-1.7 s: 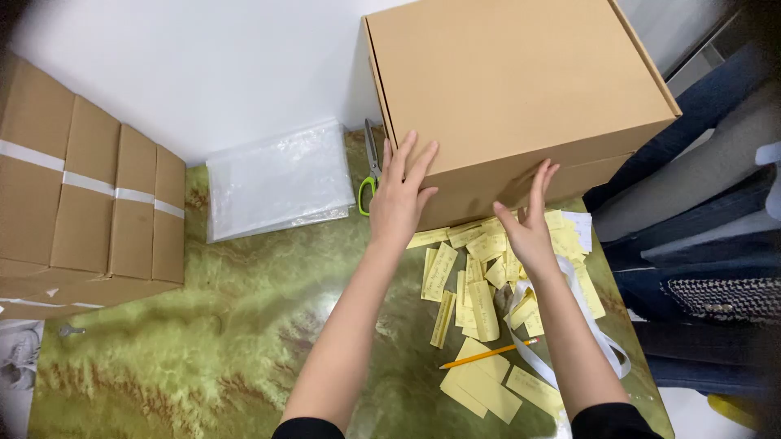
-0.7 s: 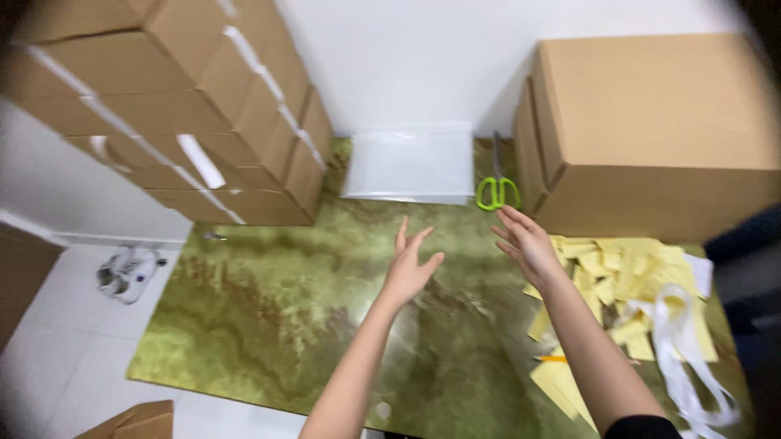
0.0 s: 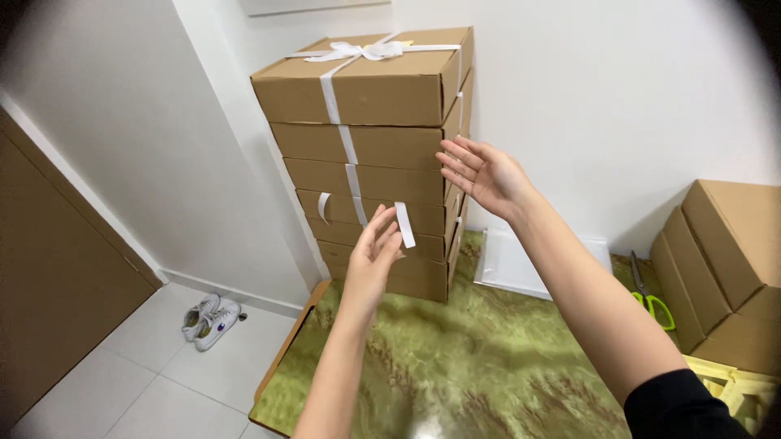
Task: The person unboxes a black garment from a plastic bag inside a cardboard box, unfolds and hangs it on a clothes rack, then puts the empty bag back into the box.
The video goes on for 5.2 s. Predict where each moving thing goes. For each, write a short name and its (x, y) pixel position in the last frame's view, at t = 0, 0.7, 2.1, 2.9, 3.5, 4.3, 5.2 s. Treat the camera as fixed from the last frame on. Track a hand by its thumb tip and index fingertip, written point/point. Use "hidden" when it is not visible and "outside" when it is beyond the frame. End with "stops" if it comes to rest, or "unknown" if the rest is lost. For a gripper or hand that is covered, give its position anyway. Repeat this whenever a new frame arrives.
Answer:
brown cardboard box: (364, 76) (359, 77) (202, 269) (347, 409) (477, 393) (471, 382) (471, 382)
yellow paper note: (398, 43) (398, 43) (398, 43) (398, 43) (398, 43) (497, 367) (494, 372)
left hand: (399, 235)/(395, 209) (328, 176)/(334, 158) (32, 397)/(91, 377) outside (397, 403)/(378, 395) (478, 401)/(472, 376) (490, 381)/(495, 376)
right hand: (469, 144)/(456, 141) (452, 65)/(447, 99) (311, 240)/(303, 221) (466, 430)/(458, 401) (605, 438)/(607, 426) (528, 382)/(532, 371) (501, 375)/(505, 347)

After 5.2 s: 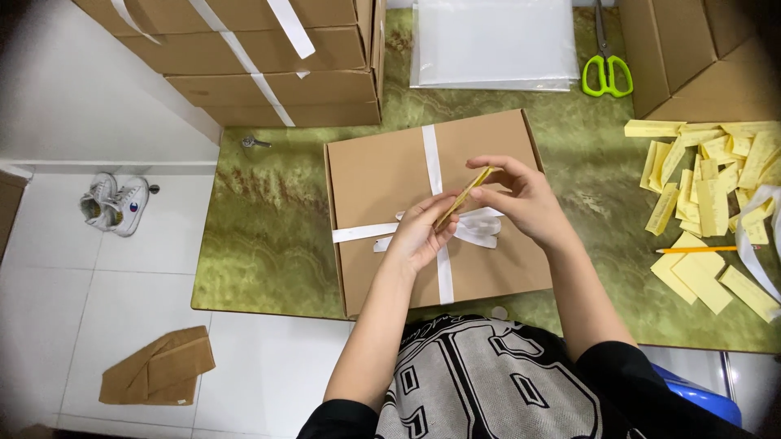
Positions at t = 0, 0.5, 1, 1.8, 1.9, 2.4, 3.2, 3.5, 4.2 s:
yellow paper note: (464, 196) (462, 193) (464, 200) (467, 196) (468, 199) (468, 214) (475, 214) stops
left hand: (454, 199)/(458, 192) (460, 203)/(457, 194) (464, 215)/(447, 182) (451, 203)/(449, 178) (457, 210)/(450, 175) (474, 232)/(473, 187) (470, 218)/(466, 190) (462, 211)/(464, 191) (469, 216)/(466, 193)
right hand: (471, 196)/(471, 161) (469, 195)/(465, 157) (478, 177)/(478, 188) (490, 204)/(494, 166) (492, 203)/(492, 173) (483, 216)/(482, 180) (476, 209)/(475, 176) (479, 205)/(481, 168) (477, 212)/(480, 172)

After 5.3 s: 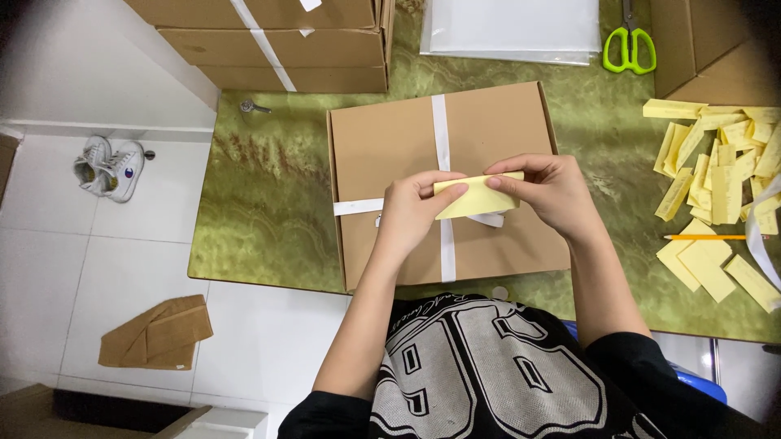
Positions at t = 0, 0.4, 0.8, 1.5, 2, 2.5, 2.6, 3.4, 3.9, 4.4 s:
yellow paper note: (477, 196) (477, 198) (478, 209) (515, 208) (641, 273) (717, 271) (708, 260) stops
white ribbon: (447, 227) (447, 227) (447, 227) (447, 227) (447, 227) (447, 227) (447, 227) (493, 218) (448, 219) (432, 220)
left hand: (461, 191)/(461, 177) (462, 186)/(464, 178) (460, 196)/(465, 191) (495, 192)/(498, 186) (637, 248)/(633, 243) (666, 272)/(662, 271) (653, 258)/(649, 259) (422, 231)/(405, 204) (402, 221)/(396, 221) (270, 234)/(251, 236)
right hand: (487, 183)/(490, 169) (489, 187)/(489, 173) (475, 198)/(473, 191) (548, 192)/(553, 188) (715, 279)/(699, 271) (761, 284)/(754, 285) (752, 278)/(772, 280) (470, 229)/(474, 208) (471, 207)/(476, 206) (480, 200)/(486, 200)

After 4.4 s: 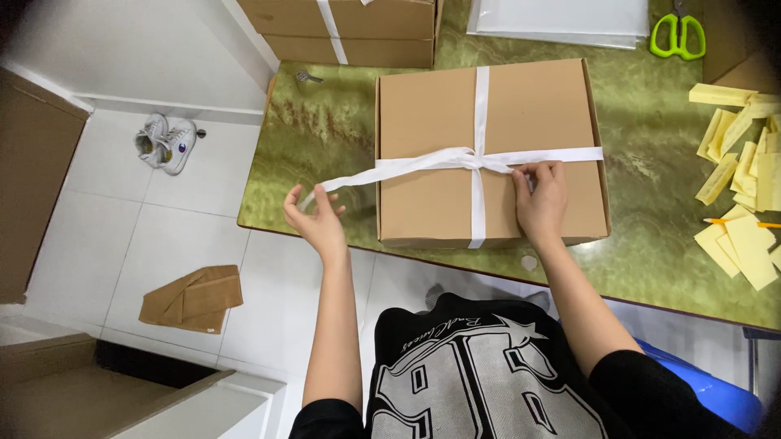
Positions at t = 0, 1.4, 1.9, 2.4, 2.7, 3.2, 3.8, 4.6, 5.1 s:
brown cardboard box: (488, 154) (488, 154) (488, 154) (488, 154) (488, 154) (497, 148) (501, 145) (519, 177) (497, 203)
white ribbon: (476, 161) (500, 152) (492, 154) (496, 150) (484, 149) (465, 159) (501, 147) (538, 137) (402, 192)
left hand: (319, 187)/(301, 188) (483, 198)/(490, 192) (482, 154)/(482, 141) (512, 114)/(512, 111) (456, 45)/(462, 28) (277, 119)/(247, 121) (415, 186)/(391, 188) (529, 159)/(516, 145) (388, 108)/(392, 103)
right hand: (516, 174)/(523, 173) (764, 179)/(769, 163) (596, 154)/(618, 136) (545, 158)/(557, 139) (548, 156)/(574, 129) (569, 158)/(587, 137) (572, 201)/(559, 220) (576, 207)/(578, 215) (593, 184)/(575, 188)

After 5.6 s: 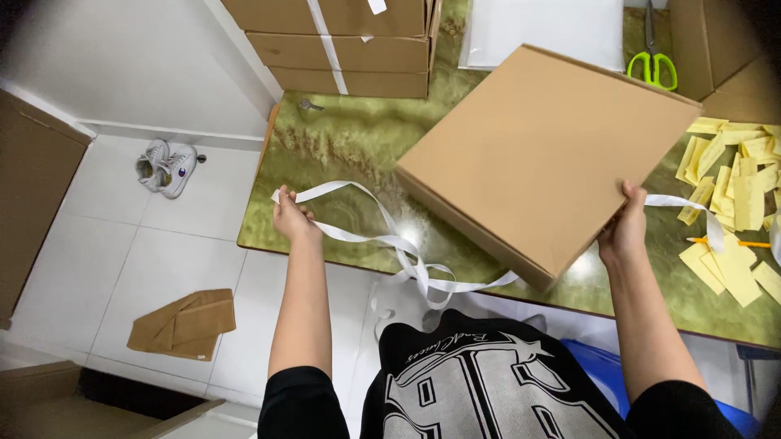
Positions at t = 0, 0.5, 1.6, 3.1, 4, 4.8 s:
brown cardboard box: (547, 161) (523, 142) (529, 150) stops
white ribbon: (397, 244) (384, 238) (400, 372) outside outside outside
left hand: (285, 193)/(285, 187) (382, 207)/(384, 205) (381, 357)/(393, 339) outside outside/(227, 421) outside
right hand: (626, 187)/(618, 191) (568, 186)/(560, 214) (475, 316)/(460, 321) outside/(195, 433) outside outside/(217, 429)

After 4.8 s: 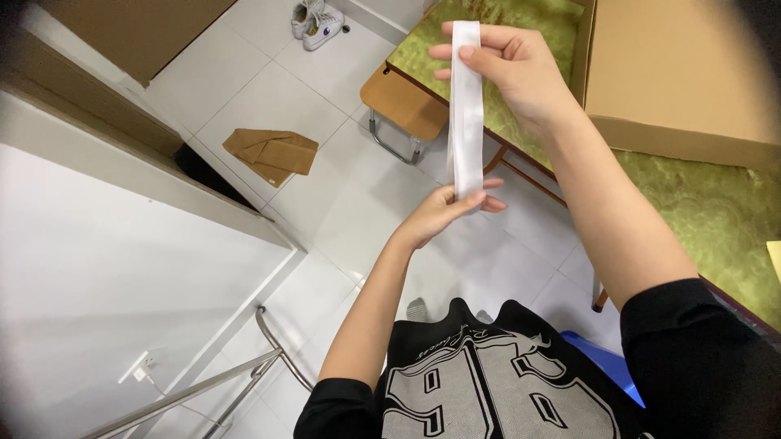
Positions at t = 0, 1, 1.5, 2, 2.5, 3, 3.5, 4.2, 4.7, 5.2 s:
brown cardboard box: (686, 79) (686, 79) (686, 79) (686, 79) (686, 79) (686, 79) (663, 87) (631, 108) (588, 129) (605, 134)
white ribbon: (466, 112) (478, 189) (704, 242) outside outside outside outside stops
left hand: (485, 193)/(501, 183) (523, 93)/(550, 111) outside outside outside outside (616, 200)/(612, 202) (542, 206)/(536, 207) (507, 184)/(508, 196) (537, 152)/(532, 149)
right hand: (458, 51)/(442, 30) (477, 238)/(469, 228) outside/(770, 231) outside outside outside (769, 154)/(764, 149) (721, 197)/(719, 189) (669, 215)/(664, 214) (675, 219)/(666, 219)

